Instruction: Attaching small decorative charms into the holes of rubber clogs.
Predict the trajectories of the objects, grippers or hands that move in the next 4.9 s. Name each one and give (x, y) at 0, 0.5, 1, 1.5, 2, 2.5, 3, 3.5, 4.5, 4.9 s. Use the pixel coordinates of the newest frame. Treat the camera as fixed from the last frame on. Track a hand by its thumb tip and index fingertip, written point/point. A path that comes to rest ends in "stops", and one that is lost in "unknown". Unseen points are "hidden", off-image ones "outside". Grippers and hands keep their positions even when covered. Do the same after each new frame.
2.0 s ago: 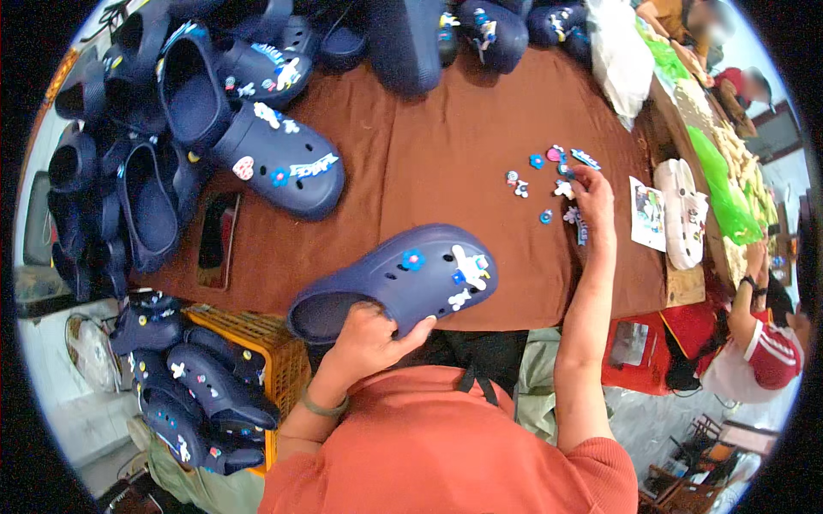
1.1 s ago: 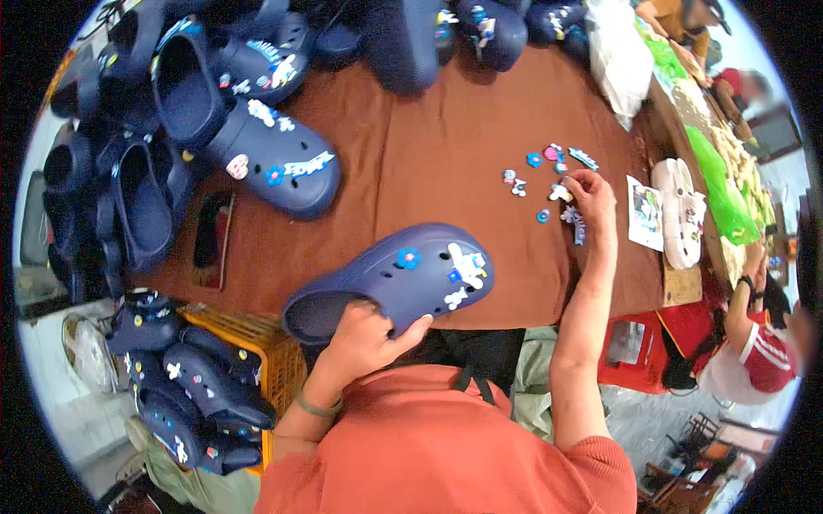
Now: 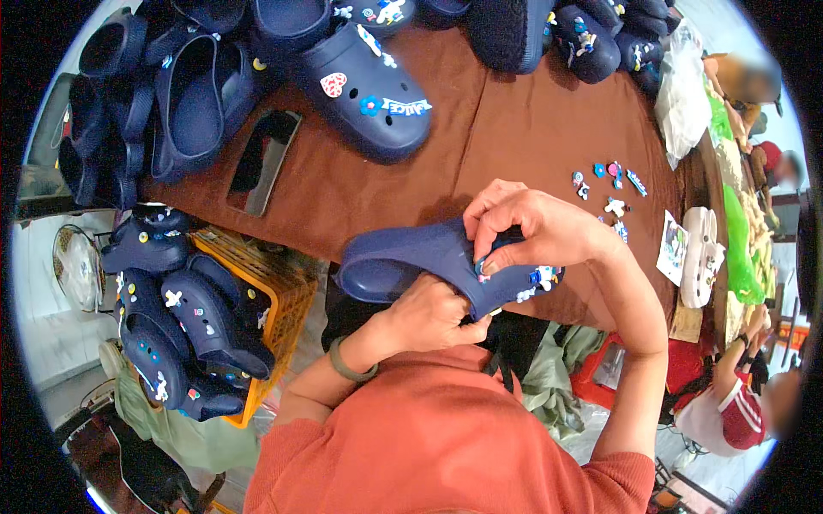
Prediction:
navy clog with flower and rabbit charms: (444, 258) (428, 255) (446, 264) (451, 251) (450, 250) (495, 270) (503, 281) (480, 269) (450, 270) (474, 253)
small pink and blue charm: (481, 269) (476, 270) (478, 263) (472, 235) (468, 256) (463, 231) (468, 231) (462, 225) (452, 214) (446, 213)
left hand: (481, 315)/(490, 298) (483, 322)/(494, 295) (491, 311)/(483, 297) (491, 276)/(474, 278) (473, 297)/(452, 302) (425, 238)/(446, 220) (439, 233)/(456, 220) (437, 229)/(453, 214) (440, 237)/(437, 206) (415, 261)/(402, 238)
right hand: (488, 274)/(486, 258) (478, 272)/(456, 222) (474, 249)/(464, 212) (495, 256)/(481, 235) (479, 260)/(473, 251) (480, 238)/(468, 226) (478, 256)/(480, 228) (449, 276)/(466, 215) (507, 172)/(497, 172) (516, 158)/(499, 169)

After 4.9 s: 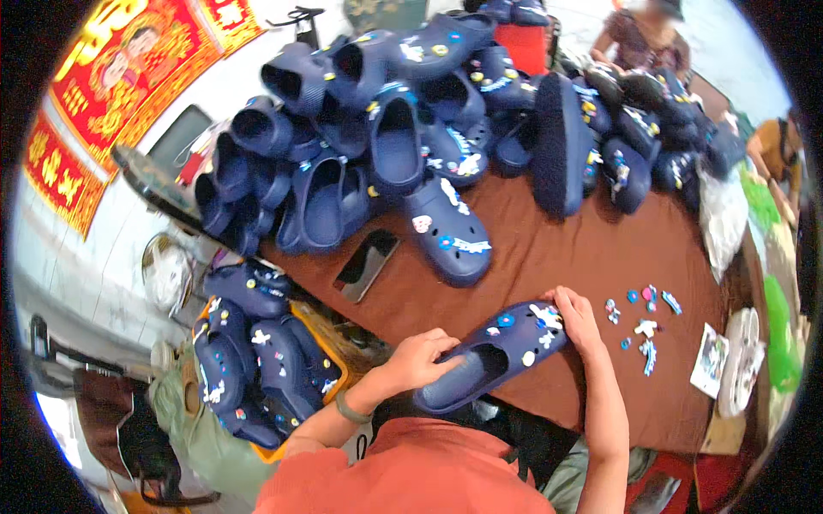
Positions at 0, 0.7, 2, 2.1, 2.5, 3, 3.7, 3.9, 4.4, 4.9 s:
navy clog with flower and rabbit charms: (495, 353) (518, 284) (520, 141) stops
small pink and blue charm: (492, 330) (493, 269) (520, 134) (528, 132) stops
navy rubber clog: (440, 45) (440, 45) (440, 45) (440, 45) (440, 45) (440, 45) (498, 83) (527, 261) (505, 337) (502, 316)
white rabbit charm: (411, 53) (411, 53) (411, 53) (411, 53) (411, 53) (411, 53) (461, 58) (510, 190) (560, 294) hidden
round yellow charm: (440, 49) (440, 49) (440, 49) (440, 49) (440, 49) (440, 49) (490, 95) (521, 229) (524, 292) (533, 285)
blue flower charm: (454, 37) (454, 37) (454, 37) (454, 37) (454, 37) (454, 37) (495, 174) (510, 258) (515, 310) (526, 287)
left hand: (462, 363)/(457, 346) (494, 314)/(488, 308) (500, 320)/(504, 312) (501, 320)/(505, 315) (499, 322)/(499, 320) (477, 305)/(489, 309) (493, 316)/(496, 307) (557, 363)/(511, 285) (457, 357)/(487, 320) (509, 306)/(520, 316)
right hand: (557, 291)/(545, 300) (516, 334)/(540, 284) (550, 169)/(560, 172) (547, 198)/(557, 205) (517, 320)/(529, 320) (477, 175)/(472, 169) (535, 105)/(545, 87) (568, 265)/(565, 243) (568, 331)/(566, 332) (542, 288)/(554, 293)

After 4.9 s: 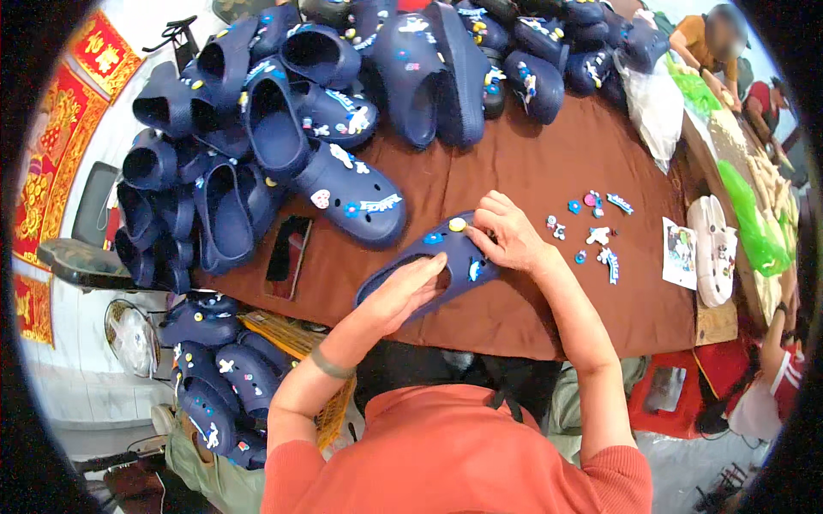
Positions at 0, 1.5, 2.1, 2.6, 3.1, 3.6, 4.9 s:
navy rubber clog: (433, 267) (467, 289) (465, 291) (466, 291) (473, 301) (465, 303) (480, 303)
round yellow charm: (457, 225) hidden hidden hidden hidden hidden (564, 246)
blue flower charm: (433, 238) (459, 262) (458, 264) (458, 265) (464, 277) (472, 277) hidden
blue and white hat-shaped charm: (476, 270) (495, 304) (494, 304) (495, 305) (508, 313) (513, 313) (515, 318)
left hand: (438, 254)/(455, 259) (472, 280)/(485, 279) (469, 277)/(485, 279) (475, 280)/(489, 276) (483, 294)/(488, 303) (490, 298)/(503, 300) (496, 303)/(505, 303)
right hand: (469, 224)/(484, 225) (457, 254)/(474, 249) (453, 246)/(470, 251) (457, 248)/(470, 249) (465, 245)/(481, 250) (473, 245)/(498, 253) (446, 285)/(464, 281)

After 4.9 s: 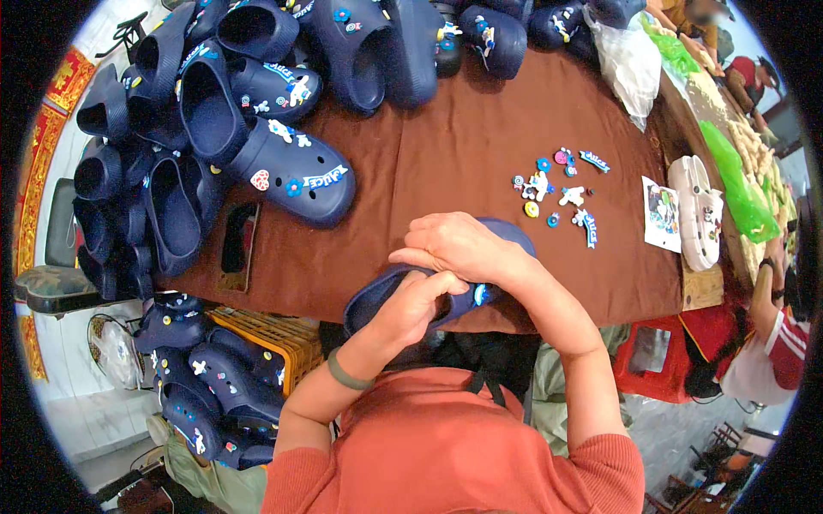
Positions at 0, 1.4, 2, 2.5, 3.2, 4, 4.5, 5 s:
navy rubber clog: (440, 280) (395, 247) (409, 237) (409, 243) (408, 233) (415, 235) (406, 241) (412, 242)
blue and white hat-shaped charm: (481, 294) hidden (435, 236) (423, 237) (417, 233) hidden hidden (448, 256)
left hand: (459, 278)/(469, 277) (421, 207)/(432, 206) (388, 217)/(411, 206) (380, 216)/(405, 210) (369, 213)/(394, 207) (392, 218)/(409, 211) (396, 215)/(416, 208) (402, 217)/(422, 211)
right hand: (400, 263)/(422, 255) (436, 227)/(432, 184) (442, 247)/(442, 206) (411, 200)/(433, 205) (453, 170)/(475, 173) (408, 242)/(438, 238) (421, 265)/(440, 243) (455, 255)/(456, 248)

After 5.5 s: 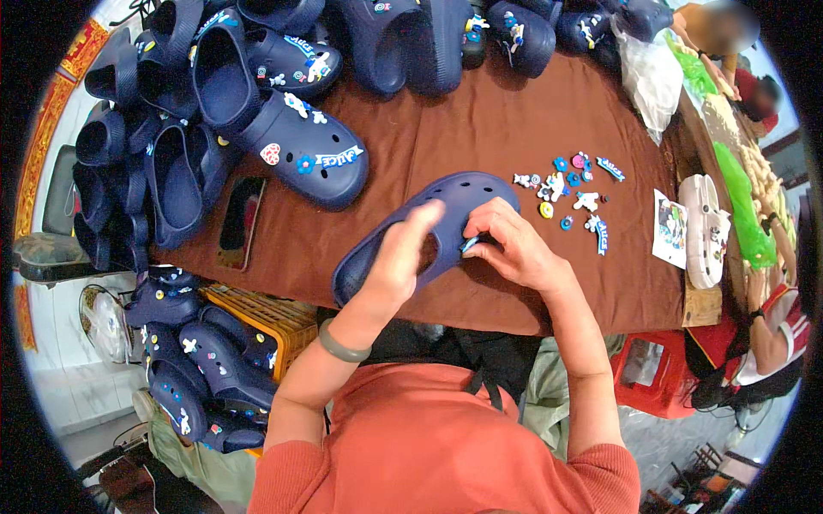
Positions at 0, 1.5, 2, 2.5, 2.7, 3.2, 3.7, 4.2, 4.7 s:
navy rubber clog: (430, 238) (417, 247) (411, 250) (402, 251) (403, 250) (406, 249) stops
white rabbit charm: (554, 186) (554, 186) (499, 218) (484, 230) (491, 216) (506, 199) (486, 210) stops
blue and white hat-shaped charm: (469, 243) (535, 225) stops
left hand: (443, 211)/(458, 210) (440, 245)/(440, 254) (445, 245)/(439, 261) (449, 249)/(448, 254) (451, 249)/(448, 256) (454, 249)/(446, 261) (454, 249)/(446, 263) (457, 254)/(446, 268) (449, 251)/(443, 262)
right hand: (470, 251)/(477, 236) (557, 189)/(567, 184) (500, 210)/(497, 200) (494, 237)/(492, 223) (525, 232)/(502, 225) (520, 209)/(513, 194) (505, 224)/(497, 206) (506, 245)/(490, 210) (519, 211)/(514, 195)

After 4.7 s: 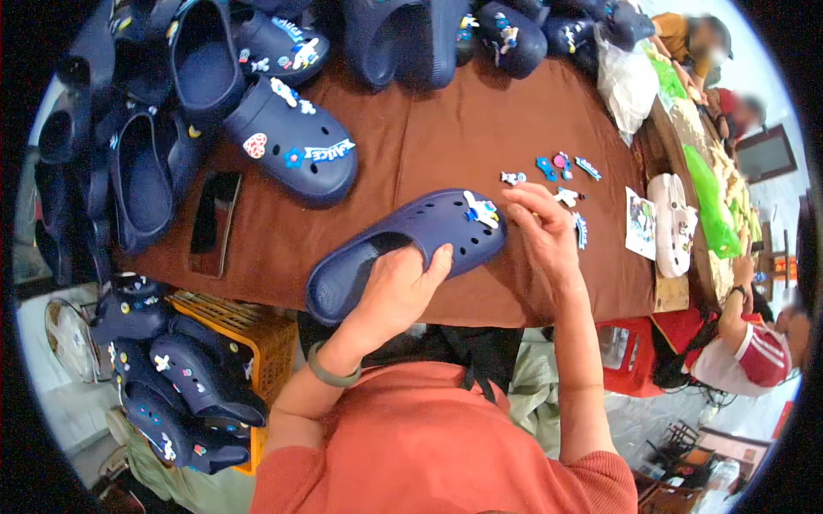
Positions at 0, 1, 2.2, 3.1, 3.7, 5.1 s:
round yellow charm: (532, 207) (532, 207) (538, 201) (486, 246) stops
left hand: (451, 250)/(439, 260) (439, 244)/(437, 253) (441, 242)/(438, 253) (450, 241)/(448, 246) (451, 242)/(447, 244) (448, 239)/(440, 257)
right hand: (511, 209)/(507, 193) (498, 243)/(504, 218) (537, 202)/(543, 199) (492, 248)/(495, 240) (487, 239)/(482, 227) (489, 249)/(494, 234)

